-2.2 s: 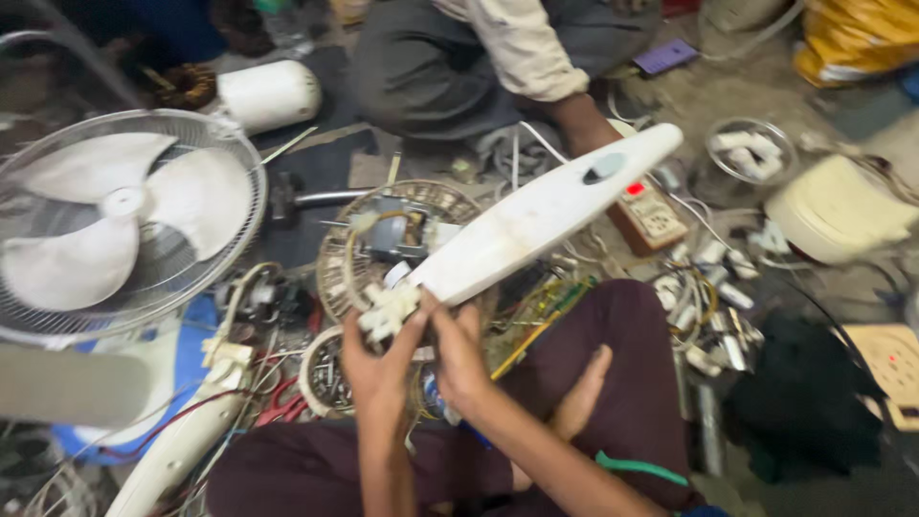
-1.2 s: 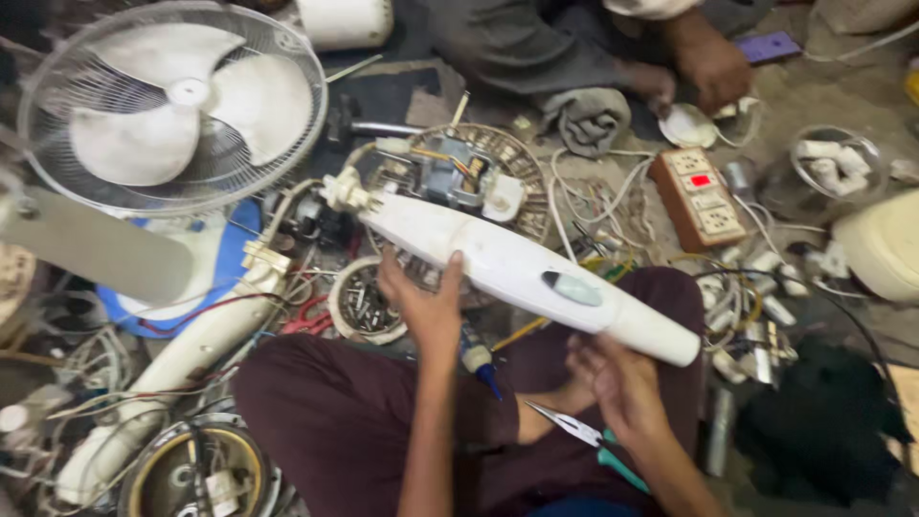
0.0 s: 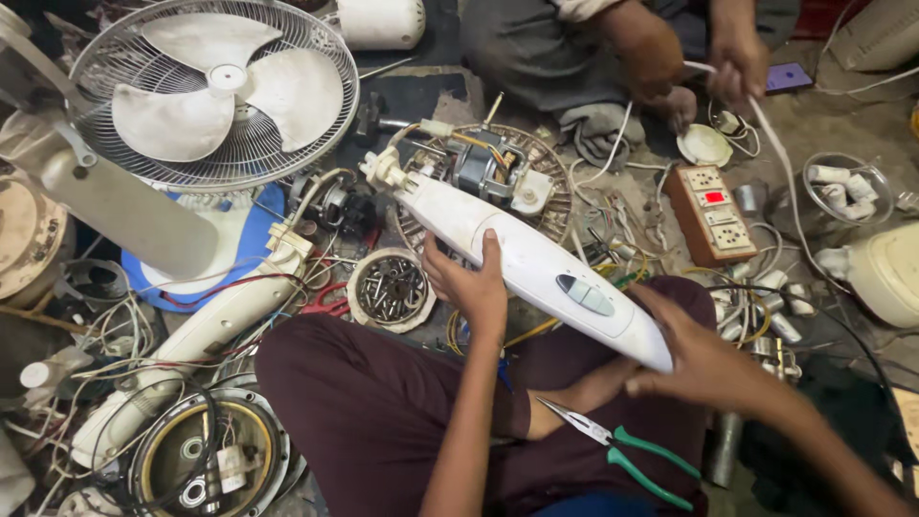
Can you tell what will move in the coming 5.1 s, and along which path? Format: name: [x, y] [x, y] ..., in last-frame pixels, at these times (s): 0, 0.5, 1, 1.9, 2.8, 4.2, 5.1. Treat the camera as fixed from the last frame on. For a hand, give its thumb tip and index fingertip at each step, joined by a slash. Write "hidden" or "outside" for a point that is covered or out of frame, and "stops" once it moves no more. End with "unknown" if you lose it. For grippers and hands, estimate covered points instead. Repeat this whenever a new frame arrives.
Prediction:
white plastic fan stand column with switch panel: [524, 263] [516, 269] [488, 285] [484, 277] [471, 272] [475, 281] [479, 282]
left hand: [492, 234]/[426, 231] [398, 284]/[397, 276] [464, 308]/[482, 307] [497, 317]/[505, 306] [509, 310]/[499, 292] stops
right hand: [628, 387]/[633, 286] [613, 376]/[627, 307] [578, 399]/[595, 327] [570, 406]/[555, 326] [553, 404]/[542, 330] [550, 408]/[539, 337] [555, 411]/[549, 340]

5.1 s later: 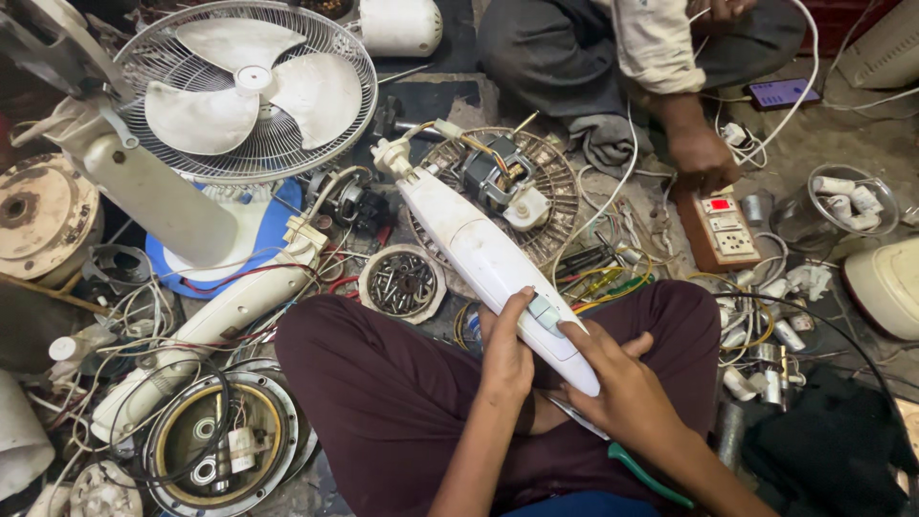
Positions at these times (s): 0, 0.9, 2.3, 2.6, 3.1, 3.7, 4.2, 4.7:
white plastic fan stand column with switch panel: [497, 267] [494, 265] [487, 297] [476, 291] [475, 291] [455, 305] [459, 326] [455, 329]
metal fan motor with white gearbox: [503, 178] [503, 178] [503, 178] [503, 178] [491, 176] [483, 171] [497, 180] [497, 180]
left hand: [524, 294]/[512, 281] [525, 297]/[513, 285] [490, 295]/[478, 282] [461, 273]/[438, 268] [437, 242]/[422, 234] [446, 130]/[411, 131] [425, 154]/[404, 149] [429, 270]/[425, 262]
right hand: [569, 392]/[564, 323] [562, 396]/[572, 321] [534, 291]/[539, 257] [484, 151]/[494, 121] [460, 140]/[467, 119] [464, 152]/[458, 123] [554, 163]/[548, 146] [589, 352]/[585, 336]

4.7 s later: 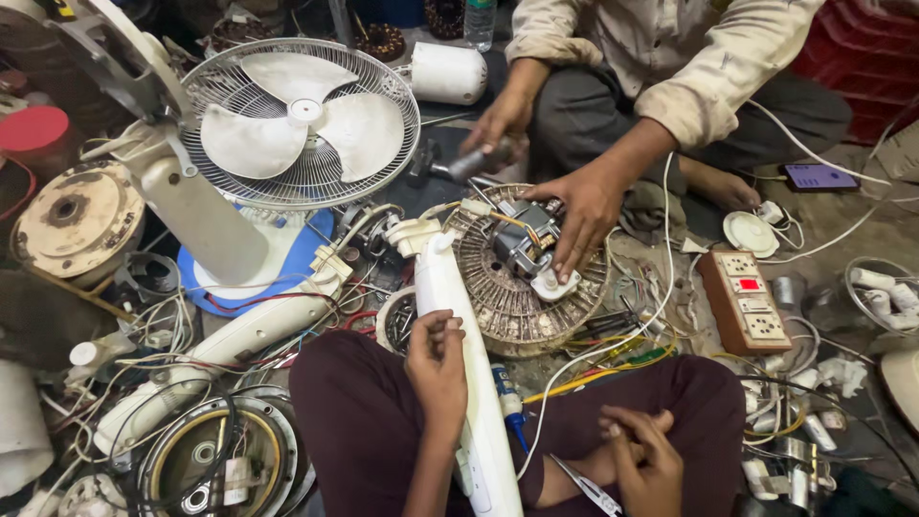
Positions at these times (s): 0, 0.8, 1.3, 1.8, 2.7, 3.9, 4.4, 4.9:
white plastic fan stand column with switch panel: [471, 381] [470, 382] [474, 382] [476, 383] [474, 381] [437, 350] stops
left hand: [454, 324]/[451, 315] [456, 327]/[456, 321] [457, 328]/[456, 322] [455, 328]/[456, 322] [453, 331]/[455, 323] [473, 184]/[480, 180] [471, 186]/[482, 183] [478, 194]/[479, 204]
right hand: [612, 426]/[608, 409] [575, 420]/[567, 400] [574, 418]/[565, 400] [574, 418]/[565, 400] [577, 419]/[569, 401] [578, 464]/[569, 451] [594, 302]/[591, 290] [469, 178]/[471, 190]

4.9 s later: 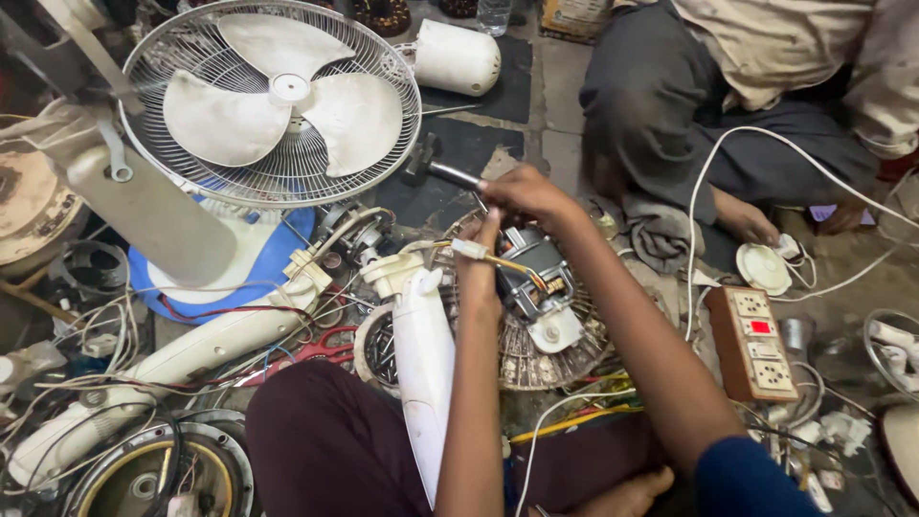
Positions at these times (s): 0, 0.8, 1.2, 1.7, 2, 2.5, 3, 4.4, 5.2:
white plastic fan stand column with switch panel: [428, 402] [428, 402] [428, 402] [428, 402] [428, 402] [428, 402] [428, 402] [428, 402] [472, 464]
left hand: [494, 214]/[492, 221] [524, 278]/[480, 257] [522, 277]/[477, 255] [522, 266]/[489, 240] [522, 266]/[499, 237] [519, 270]/[500, 236] [527, 262]/[509, 228] [521, 268]/[492, 246] [480, 425]/[431, 386]
right hand: [485, 189]/[485, 202] [477, 192]/[483, 201] [478, 190]/[468, 198] [473, 198]/[475, 208] [474, 196]/[478, 207] [471, 204]/[476, 212] [480, 194]/[485, 209] [582, 224]/[577, 217] outside/[500, 482]

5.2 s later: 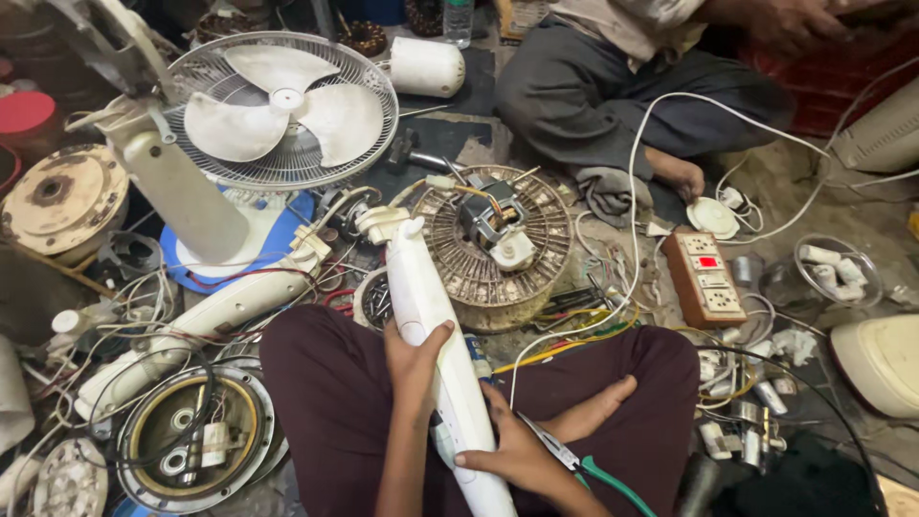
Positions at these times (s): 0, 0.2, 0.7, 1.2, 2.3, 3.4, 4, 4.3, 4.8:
white plastic fan stand column with switch panel: [448, 366] [463, 353] [506, 381] [614, 308] [645, 311] stops
metal fan motor with white gearbox: [494, 220] [494, 220] [494, 220] [494, 220] [494, 220] [500, 215] [511, 197] [516, 211] [506, 221]
left hand: [446, 319]/[409, 305] [459, 315]/[435, 307] [466, 323]/[460, 306] [573, 320]/[566, 273] [537, 363]/[527, 345] [491, 225]/[472, 186] [535, 204]/[512, 172] [538, 208]/[536, 193] [506, 177]/[501, 177]
right hand: [460, 459]/[474, 383] [488, 450]/[504, 380] [587, 452]/[573, 413] [644, 470]/[650, 405] [661, 429]/[717, 377] [590, 498]/[599, 469] [604, 501]/[615, 448] [597, 433]/[612, 417] [496, 253]/[529, 226]

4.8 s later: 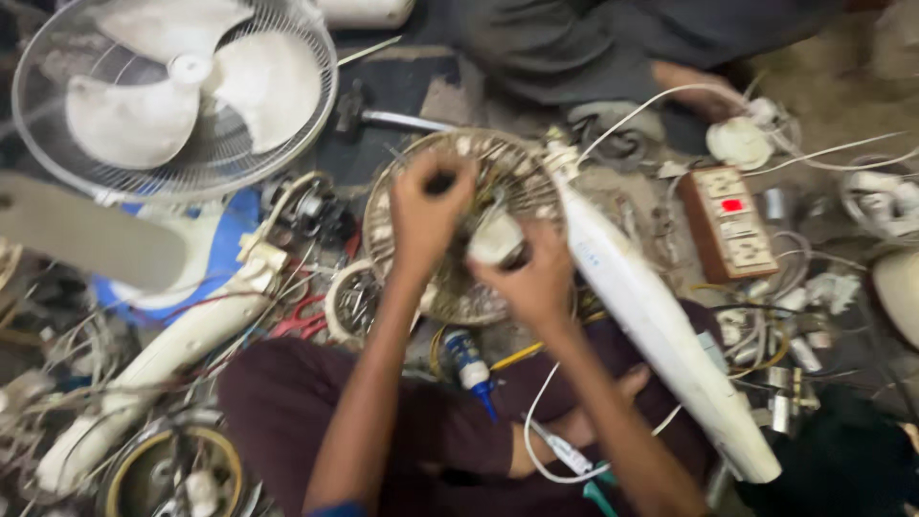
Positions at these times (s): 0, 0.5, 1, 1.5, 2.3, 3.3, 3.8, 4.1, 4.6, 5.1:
white plastic fan stand column with switch panel: [661, 323] [661, 323] [661, 323] [676, 305] [786, 200] [827, 195] [791, 191] [777, 202] [748, 213] [674, 247]
metal fan motor with white gearbox: [485, 215] [548, 138] [548, 161] [502, 214] [484, 222] [457, 225] [429, 151] [448, 174] [440, 138] [421, 60]
dirty beige ribbed plastic spool: [467, 230] [467, 230] [467, 230] [467, 230] [467, 230] [458, 230] [429, 171] [443, 181] [433, 161] [427, 133]
left hand: [475, 171]/[469, 171] [554, 17]/[563, 37] [598, 59]/[594, 72] [509, 144]/[506, 151] [349, 352]/[353, 344] [406, 286]/[409, 271] [366, 214]/[379, 204] [376, 225]/[392, 220] [416, 202]/[421, 194] [382, 137]/[388, 141]
right hand: [476, 263]/[514, 223] [602, 125]/[595, 135] [608, 158]/[592, 161] [605, 259]/[625, 238] [806, 272]/[871, 220] [873, 307]/outside [805, 298]/[893, 267] [785, 296]/[866, 266] [780, 304]/[834, 272] [680, 294]/[718, 252]

